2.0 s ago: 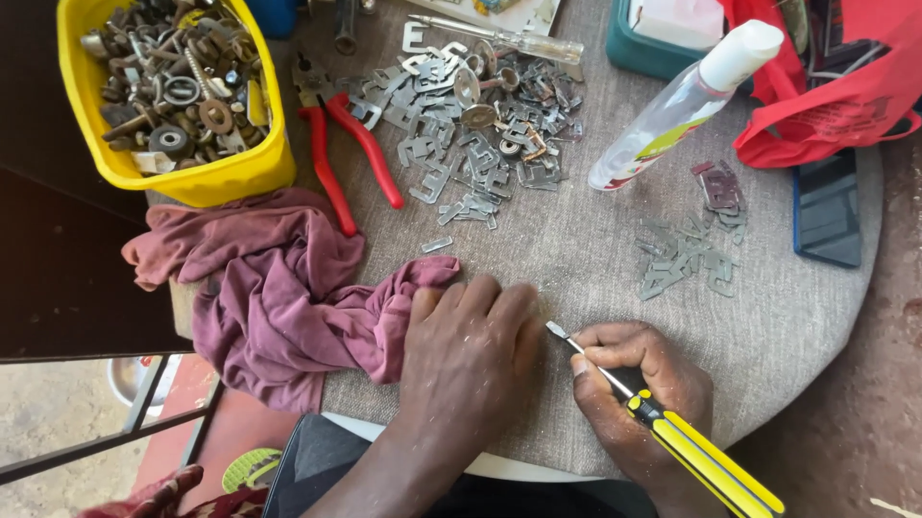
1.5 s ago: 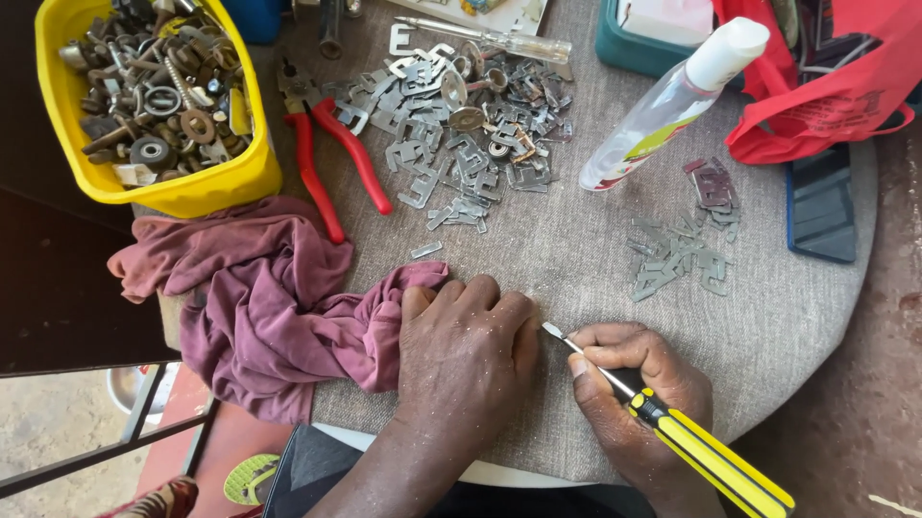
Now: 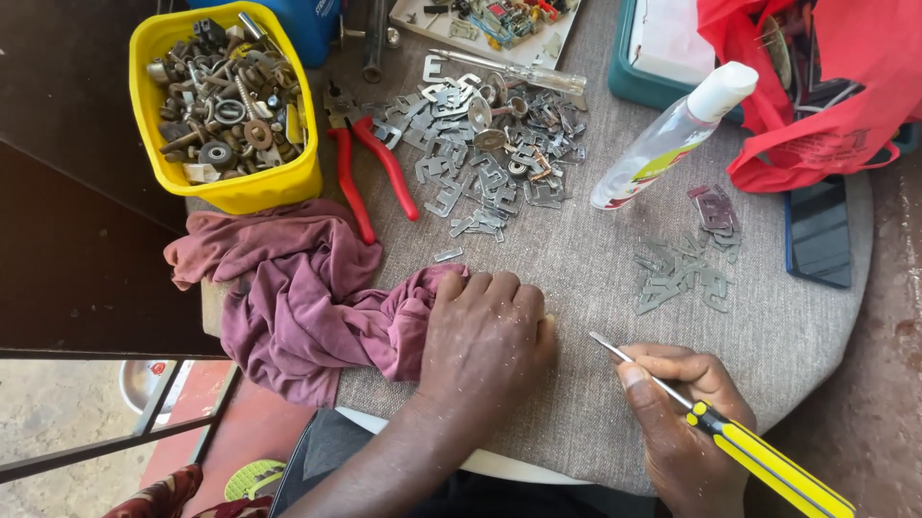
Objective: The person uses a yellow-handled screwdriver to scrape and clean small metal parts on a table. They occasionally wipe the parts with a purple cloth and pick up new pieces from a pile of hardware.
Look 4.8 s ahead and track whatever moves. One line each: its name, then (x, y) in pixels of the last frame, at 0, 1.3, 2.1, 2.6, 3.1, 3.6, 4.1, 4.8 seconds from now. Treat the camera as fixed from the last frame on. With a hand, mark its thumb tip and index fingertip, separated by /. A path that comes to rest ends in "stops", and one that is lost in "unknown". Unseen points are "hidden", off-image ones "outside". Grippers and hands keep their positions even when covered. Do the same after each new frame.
yellow-handled screwdriver: (716, 426) (648, 406) (687, 419) (639, 330) (643, 351) (652, 391) (660, 386) (708, 415)
left hand: (547, 313)/(524, 320) (538, 361)/(538, 350) (527, 350)/(523, 360) (445, 244)/(450, 230) (414, 245)/(426, 223) (429, 256)/(439, 220) (436, 283)/(445, 234) (447, 301)/(463, 264)
right hand: (628, 373)/(640, 372) (574, 355)/(583, 357) (615, 362)/(625, 359) (653, 358)/(645, 346) unknown

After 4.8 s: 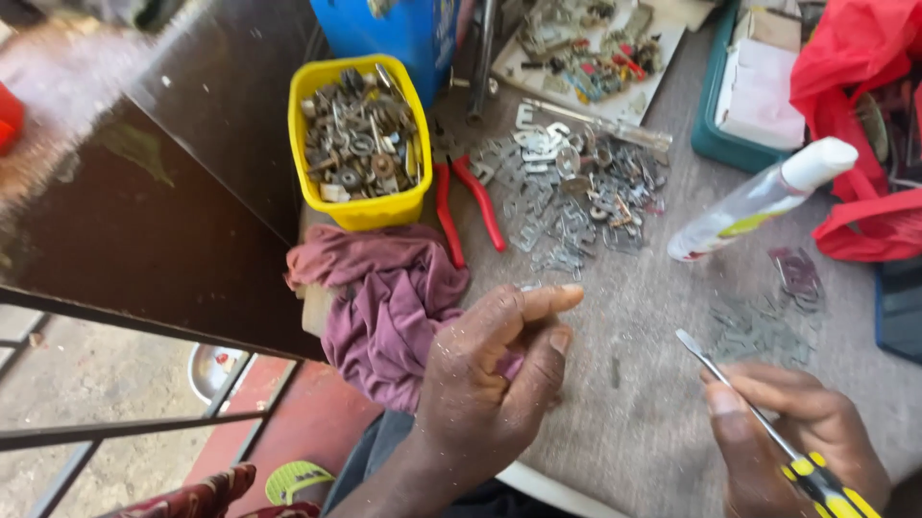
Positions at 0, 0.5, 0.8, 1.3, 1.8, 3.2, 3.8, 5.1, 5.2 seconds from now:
yellow-handled screwdriver: (797, 466) (758, 468) (735, 475) (719, 445) (714, 452) (743, 445) (784, 463) (790, 457) (829, 507)
small flat metal strip: (615, 373) (615, 373) (618, 360) (624, 366) (616, 368) (589, 354) hidden (597, 346) hidden
left hand: (557, 323)/(574, 292) (611, 410)/(625, 403) (649, 444)/(622, 430) (636, 421)/(615, 413) (626, 412)/(609, 408) (596, 327)/(608, 336) (628, 361)/(680, 340) (601, 346)/(591, 343) (601, 342)/(584, 346)
right hand: (714, 377)/(723, 374) (681, 404)/(691, 410) (662, 411)/(674, 415) (647, 387)/(659, 390) (642, 385)/(652, 389) (672, 371)/(678, 367) (714, 389)/(721, 386) (706, 392)/(706, 388) (703, 399)/(694, 398)

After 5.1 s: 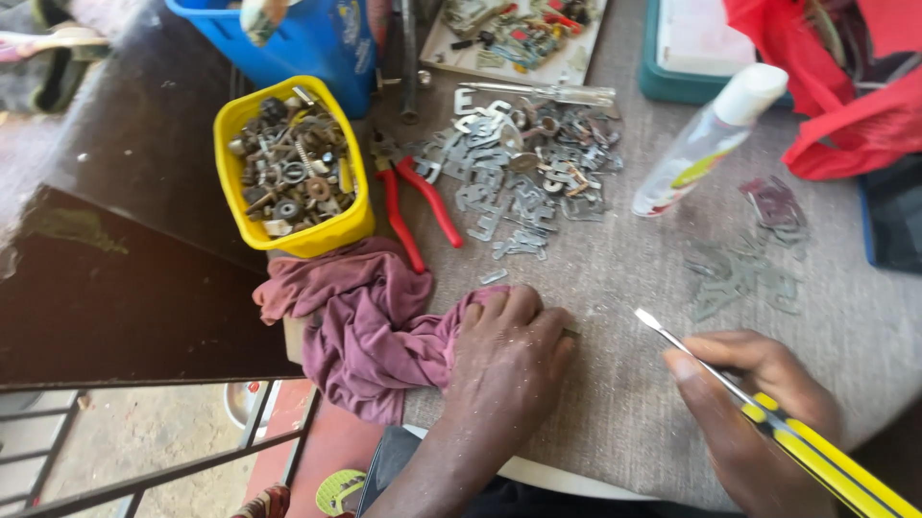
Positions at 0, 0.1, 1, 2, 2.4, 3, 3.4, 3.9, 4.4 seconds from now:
yellow-handled screwdriver: (771, 419) (800, 474) (799, 389) (769, 380) (750, 310) (768, 405) outside (802, 426) (747, 422)
small flat metal strip: (571, 334) hidden hidden (607, 354) hidden hidden hidden hidden (626, 338)
left hand: (569, 335)/(562, 332) (569, 331)/(554, 338) (586, 341)/(613, 312) (586, 355)/(588, 336) (597, 361)/(598, 348) (612, 381)/(580, 376) (635, 346)/(637, 346) (614, 342)/(621, 335) (622, 372)/(622, 350)
right hand: (677, 365)/(679, 360) (663, 378)/(656, 377) (693, 338)/(707, 330) (675, 329)/(686, 320) (647, 269)/(667, 257) (674, 346)/(686, 337) (800, 295)/(835, 283) (703, 362)/(720, 354) (671, 373)/(680, 373)

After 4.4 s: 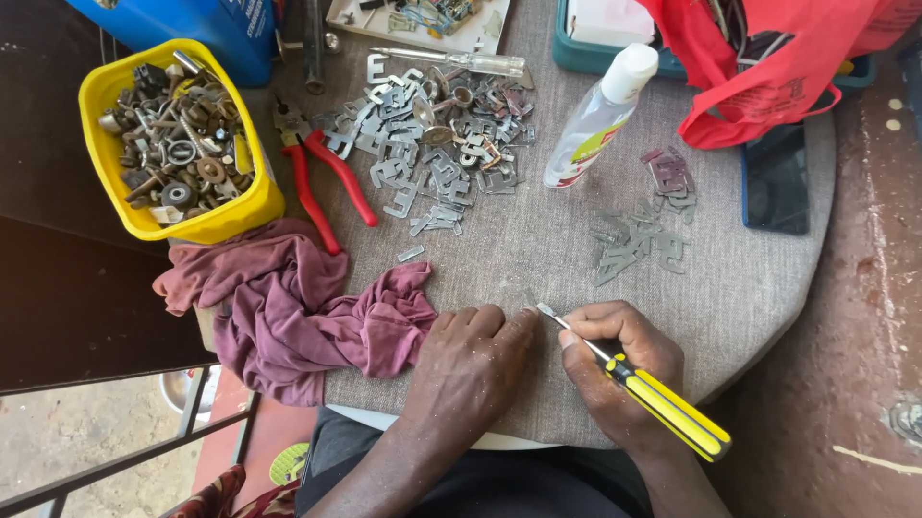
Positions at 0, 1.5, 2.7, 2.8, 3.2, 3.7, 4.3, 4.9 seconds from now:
yellow-handled screwdriver: (628, 377) (611, 353) (613, 369) (605, 352) (655, 367) (698, 393) (684, 412) (677, 397)
small flat metal strip: (533, 307) (526, 297) (530, 307) (527, 297) (518, 318) hidden hidden hidden
left hand: (529, 339)/(530, 318) (519, 332)/(525, 314) (515, 339)/(521, 321) (516, 337)/(520, 323) (524, 324)/(511, 308) (519, 312)/(517, 317) (569, 293)/(549, 303) (366, 256)/(373, 235)
right hand: (568, 338)/(576, 337) (554, 319)/(559, 320) (552, 322)/(556, 321) (554, 320)/(557, 319) (585, 322)/(596, 322) (616, 332)/(633, 329) (635, 340)/(651, 339) (618, 332)/(631, 332)

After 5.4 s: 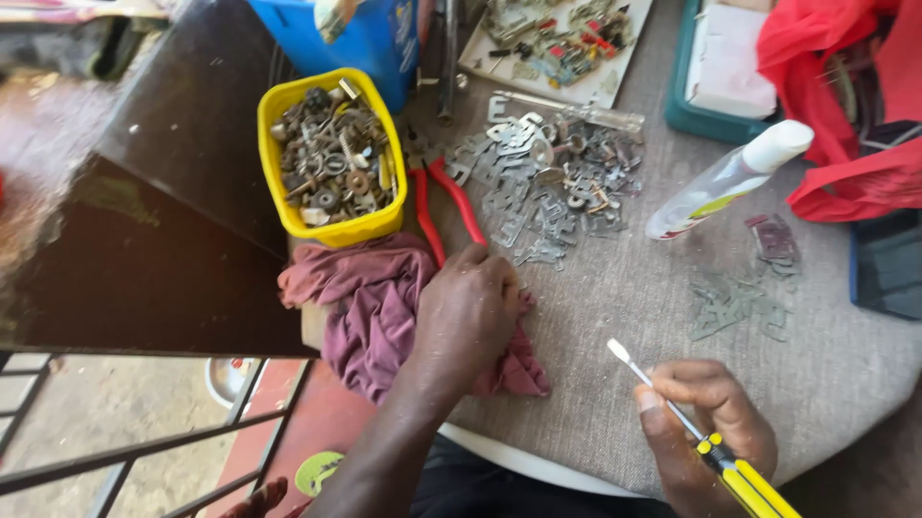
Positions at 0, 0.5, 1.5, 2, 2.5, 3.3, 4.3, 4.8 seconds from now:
yellow-handled screwdriver: (716, 455) (763, 443) (729, 408) (643, 369) (704, 342) (688, 347) (693, 333) (693, 333)
purple cloth: (372, 309) (372, 309) (402, 307) (409, 319) (407, 315) (414, 320) (398, 304) (388, 296)
small flat metal strip: hidden hidden hidden hidden hidden hidden (607, 319) (531, 340)
left hand: (510, 276)/(503, 289) (523, 282)/(541, 260) (583, 355)/(583, 326) (594, 350)/(600, 336) (596, 361)/(594, 358) (614, 349)/(612, 347) (520, 356)/(516, 318) (478, 326)/(498, 314)
right hand: (645, 392)/(655, 391) (684, 375)/(701, 377) (681, 356)/(687, 343) (625, 341)/(628, 324) (719, 322)/(697, 306) (686, 297)/(684, 294) (594, 332)/(603, 300) (548, 350)/(527, 323)

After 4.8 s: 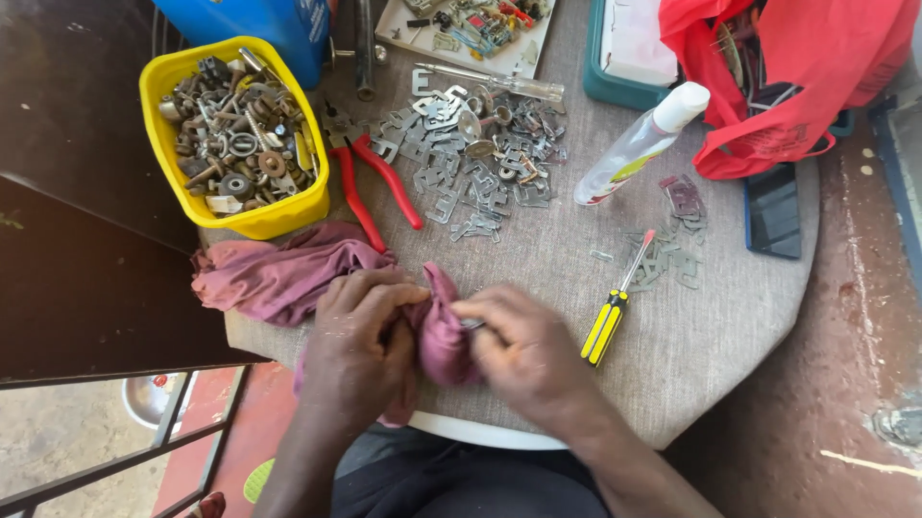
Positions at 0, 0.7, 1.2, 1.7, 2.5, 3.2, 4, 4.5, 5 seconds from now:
yellow-handled screwdriver: (617, 299) (617, 299) (621, 307) (661, 305) (681, 311) (681, 310) (665, 328) (725, 305) (689, 328)
purple cloth: (317, 295) (336, 299) (364, 322) (333, 293) (346, 318) stops
small flat metal strip: (471, 324) hidden hidden hidden hidden hidden (509, 273) hidden hidden
left hand: (416, 315)/(434, 301) (420, 348)/(446, 330) (560, 373)/(557, 340) (462, 351)/(455, 333) (628, 257)/(628, 267) (598, 269)/(574, 271) (509, 287)/(514, 259) (545, 280)/(549, 293) (560, 336)/(547, 324)
right hand: (489, 331)/(466, 307) (568, 349)/(560, 323) (605, 308)/(641, 275) (656, 314)/(650, 280) (683, 327)/(653, 291) (686, 324)/(666, 290) (674, 359)/(681, 340) (803, 299)/(753, 272) (728, 308)/(692, 312)

